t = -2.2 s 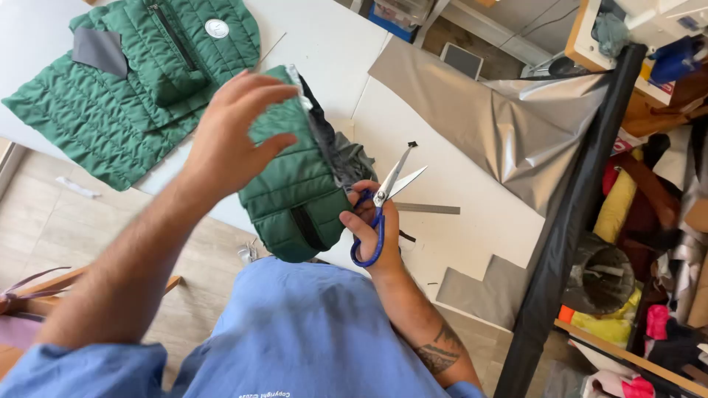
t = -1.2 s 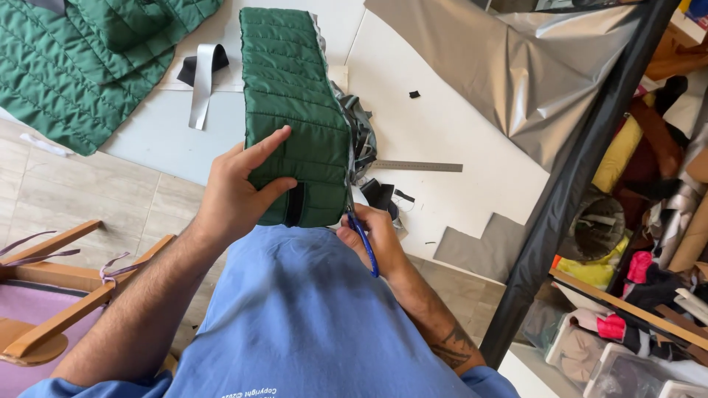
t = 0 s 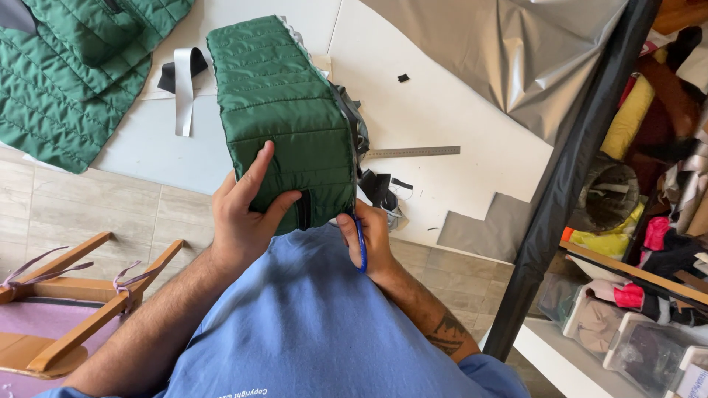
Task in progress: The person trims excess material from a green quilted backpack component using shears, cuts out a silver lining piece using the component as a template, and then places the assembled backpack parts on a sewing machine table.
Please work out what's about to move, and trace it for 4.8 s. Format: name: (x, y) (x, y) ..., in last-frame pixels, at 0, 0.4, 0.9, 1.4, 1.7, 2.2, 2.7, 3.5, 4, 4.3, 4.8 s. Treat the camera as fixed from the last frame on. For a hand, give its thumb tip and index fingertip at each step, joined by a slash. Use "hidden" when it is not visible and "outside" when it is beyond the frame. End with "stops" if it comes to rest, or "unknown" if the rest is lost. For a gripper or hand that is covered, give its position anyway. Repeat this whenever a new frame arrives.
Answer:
green quilted backpack gusset with zipper: (288, 124) (288, 130) (289, 133) (278, 129) (277, 129) (282, 130) (290, 138) (285, 144) stops
blue-handled shears: (358, 223) (359, 219) (359, 218) (358, 217) (357, 209) (360, 207) (359, 208) (362, 226) (363, 226) (367, 216) (368, 214)
left hand: (295, 188)/(266, 143) (295, 200)/(270, 153) (296, 208)/(272, 163) (290, 206)/(264, 162) (290, 212)/(268, 170) (295, 219)/(277, 178) (299, 225)/(266, 174) (257, 166)/(252, 118) (255, 168)/(254, 126) (269, 181)/(275, 147) (275, 188)/(281, 149)
right hand: (340, 211)/(344, 233) (341, 210)/(343, 232) (340, 211)/(349, 238) (337, 213)/(349, 231) (337, 204)/(350, 224) (342, 195)/(347, 212) (342, 201)/(351, 220) (344, 223)/(353, 233) (340, 224)/(356, 238) (346, 221)/(359, 222) (348, 209)/(359, 221)

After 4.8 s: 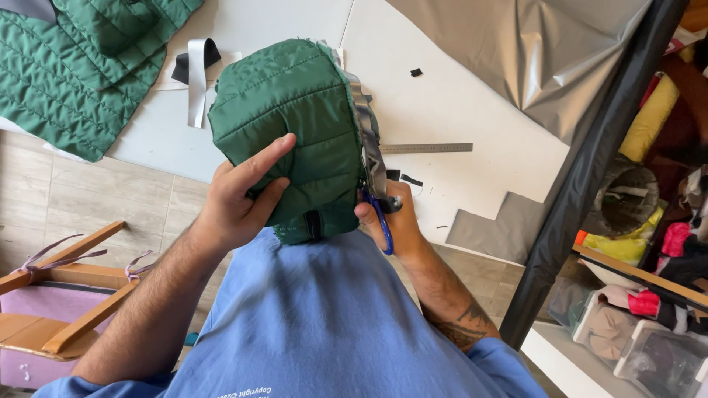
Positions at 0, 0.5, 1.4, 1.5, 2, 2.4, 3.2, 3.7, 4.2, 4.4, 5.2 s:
green quilted backpack gusset with zipper: (293, 135) (302, 138) (295, 134) (298, 137) (291, 114) (295, 128) (308, 137) (321, 140) (318, 146) (304, 146) (330, 143)
blue-handled shears: (375, 206) (379, 196) (371, 204) (374, 206) (406, 213) (377, 214) (386, 219) (394, 211) (389, 211) (384, 216) (402, 219)
left hand: (281, 176)/(288, 136) (293, 183)/(305, 150) (232, 87)/(221, 62) (276, 113)/(199, 13) (267, 139)/(242, 68) (280, 154)/(264, 110) (304, 174)/(293, 133) (315, 187)/(315, 157) (307, 207)/(244, 136) (201, 118)/(246, 72) (326, 170)/(322, 124)
right hand: (354, 200)/(366, 213) (356, 197)/(372, 201) (355, 217)/(369, 220) (358, 221)/(372, 224) (409, 230)/(377, 215) (359, 237)/(368, 229) (367, 214)/(372, 225) (377, 226)/(382, 217) (373, 220)/(381, 222) (361, 229)/(375, 225) (385, 242)/(383, 196)

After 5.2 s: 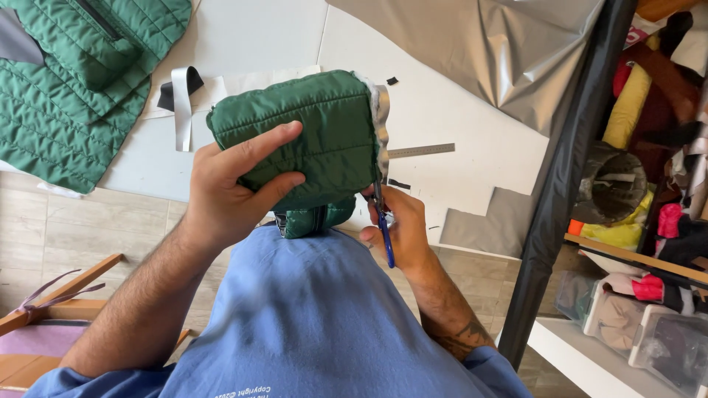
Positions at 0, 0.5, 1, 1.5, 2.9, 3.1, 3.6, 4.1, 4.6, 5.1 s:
green quilted backpack gusset with zipper: (301, 146) (300, 145) (304, 149) (306, 148) (314, 148) (318, 153) (321, 153) (307, 136) stops
blue-handled shears: (381, 214) (380, 214) (381, 209) (377, 216) (391, 217) (395, 217) (391, 219) (382, 230) (389, 227) (387, 223)
left hand: (300, 172)/(290, 128) (301, 174)/(294, 139) (303, 190)/(300, 153) (255, 110)/(232, 41) (303, 177)/(289, 110) (310, 184)/(305, 133) (310, 197)/(255, 98) (269, 146)/(211, 37) (309, 174)/(274, 116) (303, 179)/(264, 124)
right hand: (365, 238)/(362, 195) (366, 226)/(361, 208) (360, 220)/(364, 208) (363, 228)/(361, 213) (380, 236)/(373, 208) (381, 235)/(376, 208) (376, 229)/(371, 213) (368, 242)/(367, 230) (381, 247)/(378, 232) (377, 241)/(380, 234)

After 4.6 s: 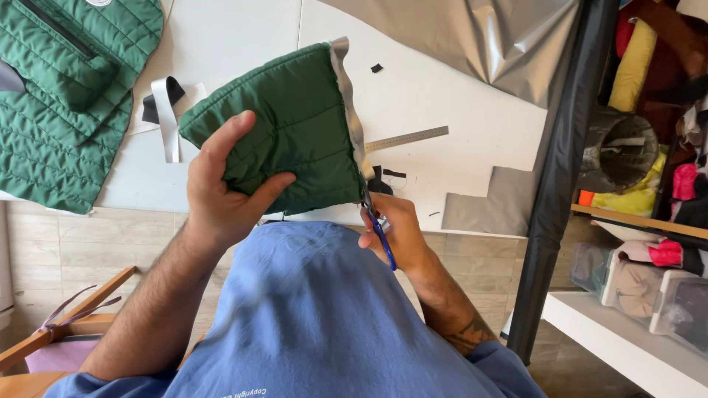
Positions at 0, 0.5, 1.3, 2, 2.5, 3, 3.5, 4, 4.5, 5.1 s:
green quilted backpack gusset with zipper: (282, 135) (281, 132) (295, 135) (302, 147) (302, 149) (300, 158) (302, 166) (290, 162) (300, 145) (295, 145)
left hand: (287, 175)/(241, 120) (284, 180)/(234, 129) (297, 185)/(256, 137) (302, 195)/(272, 144) (301, 200)/(275, 151) (302, 213)/(283, 166) (304, 221)/(287, 177) (186, 127)/(251, 107) (300, 174)/(284, 133) (296, 167)/(289, 144)
right hand: (365, 244)/(367, 227) (363, 237)/(370, 228) (362, 224)/(374, 220) (360, 221)/(370, 219) (359, 220)/(365, 222) (359, 224)/(363, 222) (360, 223)/(366, 232) (346, 231)/(362, 230) (354, 234)/(363, 232) (355, 238)/(364, 203)

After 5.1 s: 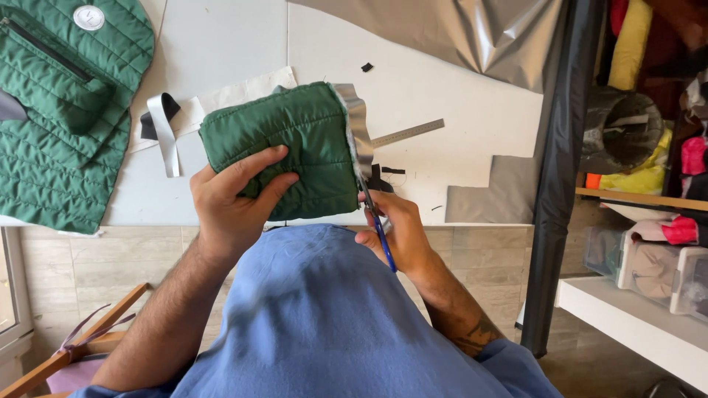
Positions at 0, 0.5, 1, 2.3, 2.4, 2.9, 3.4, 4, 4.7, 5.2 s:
green quilted backpack gusset with zipper: (285, 149) (287, 148) (294, 157) (291, 164) (295, 165) (297, 164) (294, 143) (293, 142) (301, 157) (290, 160)
left hand: (288, 171)/(279, 149) (291, 170)/(282, 151) (299, 182)/(296, 170) (300, 198)/(303, 186) (309, 202)/(314, 191) (271, 225)/(250, 152) (272, 143)/(268, 105) (300, 168)/(290, 143) (306, 187)/(302, 165) (299, 189)/(290, 163)
right hand: (352, 237)/(360, 202) (351, 243)/(357, 203) (354, 224)/(364, 217) (357, 216)/(363, 219) (358, 215)/(365, 216) (355, 218)/(371, 220) (356, 228)/(369, 228) (358, 219)/(362, 216) (363, 212)/(367, 217) (360, 218)/(362, 217)

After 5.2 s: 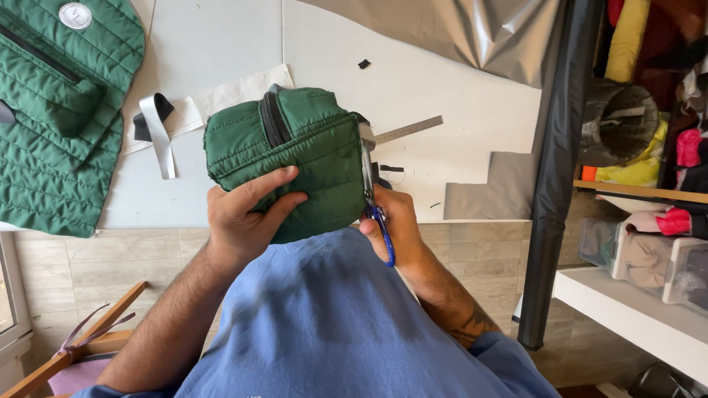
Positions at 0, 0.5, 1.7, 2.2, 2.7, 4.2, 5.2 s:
green quilted backpack gusset with zipper: (290, 164) (303, 176) hidden hidden hidden (74, 296) (252, 105)
blue-handled shears: (375, 212) (380, 212) (422, 186) (449, 170) stops
left hand: (299, 193)/(291, 167) (310, 212)/(307, 193) unknown
right hand: (363, 223)/(364, 220) (364, 218)/(368, 221) (408, 184)/(426, 177) (437, 172)/(455, 165) (445, 173)/(462, 159) (151, 244)/(152, 212) (399, 76)/(393, 77)

